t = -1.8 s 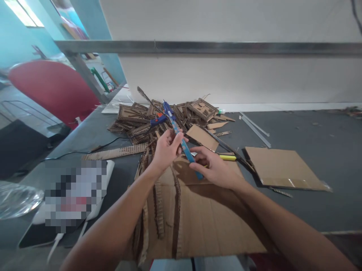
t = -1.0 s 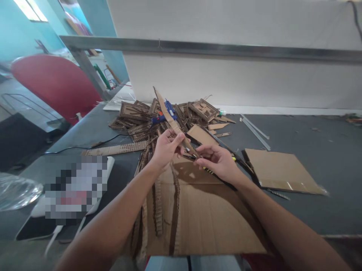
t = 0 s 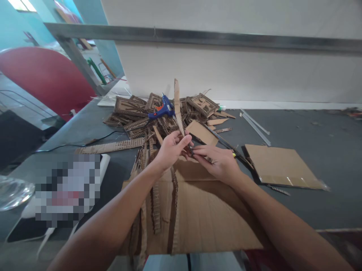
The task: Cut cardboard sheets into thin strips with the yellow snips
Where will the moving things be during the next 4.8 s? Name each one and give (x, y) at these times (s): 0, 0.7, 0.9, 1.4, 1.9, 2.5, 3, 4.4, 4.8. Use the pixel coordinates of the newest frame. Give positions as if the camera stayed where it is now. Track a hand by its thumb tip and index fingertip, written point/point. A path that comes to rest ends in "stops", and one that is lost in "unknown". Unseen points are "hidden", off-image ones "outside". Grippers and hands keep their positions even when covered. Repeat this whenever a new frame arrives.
long cardboard strip with blue print: (180, 121) (182, 118) (177, 121) (190, 115) (190, 110) (195, 106) (198, 107) (194, 110) (204, 109)
left hand: (195, 136)/(190, 135) (197, 137)/(193, 137) (196, 139)/(188, 147) (199, 148)/(200, 147) (197, 147)/(201, 147) (196, 147)/(199, 147) (195, 147)/(198, 149) (194, 149)/(197, 150) (196, 150)/(198, 148)
right hand: (197, 156)/(191, 156) (200, 154)/(194, 156) (202, 152)/(196, 153) (205, 146)/(200, 147) (205, 147)/(199, 149) (202, 148)/(199, 150) (205, 146)/(202, 147) (205, 146)/(202, 147) (204, 149)/(199, 150)

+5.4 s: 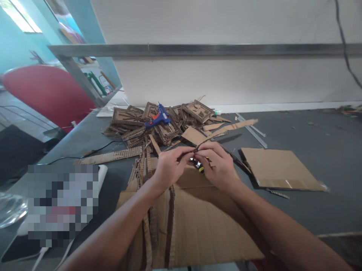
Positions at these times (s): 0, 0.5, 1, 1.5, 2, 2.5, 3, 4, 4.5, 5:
long cardboard strip with blue print: (219, 132) (213, 128) (218, 129) (224, 129) (218, 120) (215, 112) (194, 109) (194, 111) (193, 112) (190, 110)
left hand: (192, 154)/(195, 152) (193, 154)/(193, 152) (192, 152)/(191, 151) (192, 152)/(190, 151) (195, 155)/(192, 154) (197, 156)/(196, 148) (198, 158)/(197, 150) (198, 163)/(193, 153) stops

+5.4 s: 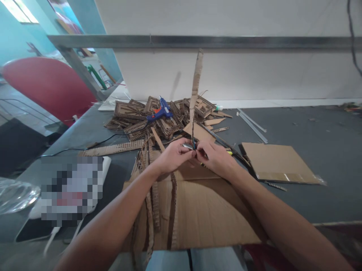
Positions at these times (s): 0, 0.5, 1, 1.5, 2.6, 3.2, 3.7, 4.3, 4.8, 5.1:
long cardboard strip with blue print: (192, 108) (202, 106) (208, 106) (210, 107) (198, 109) (198, 114) (186, 122) (191, 111) (189, 113) (192, 110)
left hand: (200, 153)/(195, 147) (197, 154)/(202, 151) (194, 156)/(200, 153) (194, 158)/(200, 157) (195, 155)/(199, 155) (200, 152)/(199, 153) (198, 148)/(198, 146) (199, 152)/(196, 145) (200, 154)/(197, 146) (199, 155)/(195, 148)
right hand: (198, 152)/(198, 154) (199, 148)/(197, 149) (197, 150)/(198, 153) (198, 153)/(200, 156) (198, 148)/(193, 149) (199, 147)/(195, 147) (199, 148)/(195, 148) stops

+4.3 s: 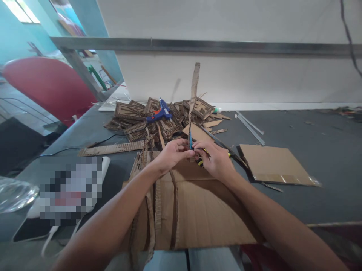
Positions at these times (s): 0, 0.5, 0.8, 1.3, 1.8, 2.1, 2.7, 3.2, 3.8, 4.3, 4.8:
long cardboard strip with blue print: (191, 113) (189, 115) (191, 112) (184, 121) (182, 128) (183, 122) (178, 123) (177, 129) (182, 129) (185, 130) (183, 126)
left hand: (198, 153)/(195, 146) (198, 155)/(195, 147) (197, 156)/(194, 149) (196, 151)/(194, 148) (195, 155)/(196, 152) (195, 157)/(194, 153) (194, 155)/(192, 157) (194, 151)/(193, 153) (197, 154)/(196, 152) (195, 161)/(193, 159) (195, 155)/(195, 152)
right hand: (199, 149)/(193, 151) (200, 150)/(194, 151) (199, 149)/(196, 150) (196, 151)/(194, 155) (198, 152)/(195, 157) (196, 153)/(194, 154) (196, 153)/(192, 157) (197, 153)/(196, 158) (195, 152)/(190, 154) stops

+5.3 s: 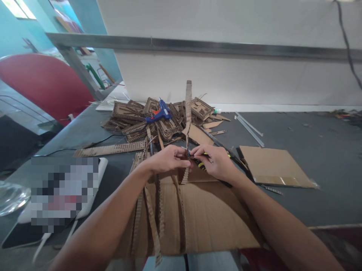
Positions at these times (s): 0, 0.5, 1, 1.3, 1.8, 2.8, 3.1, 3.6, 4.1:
long cardboard strip with blue print: (187, 132) (186, 133) (189, 131) (188, 130) (184, 133) (196, 129) (197, 130) (196, 129) (196, 134)
blue hot glue gun: (162, 112) (162, 112) (162, 112) (162, 112) (162, 112) (162, 112) (163, 110) (156, 97) (156, 99)
bunch of cut cardboard pieces: (163, 129) (163, 129) (163, 129) (163, 129) (163, 129) (162, 125) (163, 122) (159, 111) (158, 113)
left hand: (194, 166)/(194, 164) (196, 154)/(194, 155) (194, 159)/(192, 162) (194, 160)/(191, 163) (194, 156)/(194, 157) (171, 134)/(171, 129) (171, 130)/(171, 124) (157, 116)/(160, 111) (197, 142)/(194, 135)
right hand: (196, 156)/(196, 160) (195, 155)/(191, 156) (198, 153)/(193, 158) (193, 155)/(190, 155) (193, 156)/(191, 159) (205, 148)/(208, 152) (205, 147)/(207, 152) (204, 147)/(206, 151) (200, 149)/(201, 152)

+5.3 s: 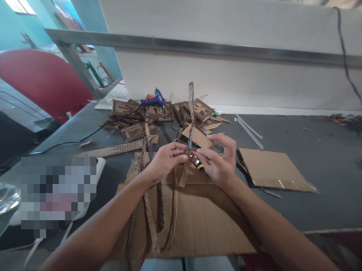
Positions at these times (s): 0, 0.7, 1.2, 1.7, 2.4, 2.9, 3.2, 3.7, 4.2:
long cardboard strip with blue print: (191, 134) (203, 142) (209, 152) (210, 154) (189, 135) (193, 127) (194, 126) (193, 128) (194, 129)
left hand: (192, 157)/(188, 149) (191, 162)/(192, 158) (192, 162)/(195, 163) (195, 165)/(197, 167) (187, 152)/(186, 144) (191, 157)/(188, 145) stops
right hand: (198, 153)/(198, 155) (193, 160)/(192, 164) (190, 165)/(189, 166) (190, 166)/(191, 168) (195, 156)/(191, 157) (190, 154)/(191, 155) (191, 153)/(192, 157) (192, 154)/(194, 157) (194, 154)/(194, 156)

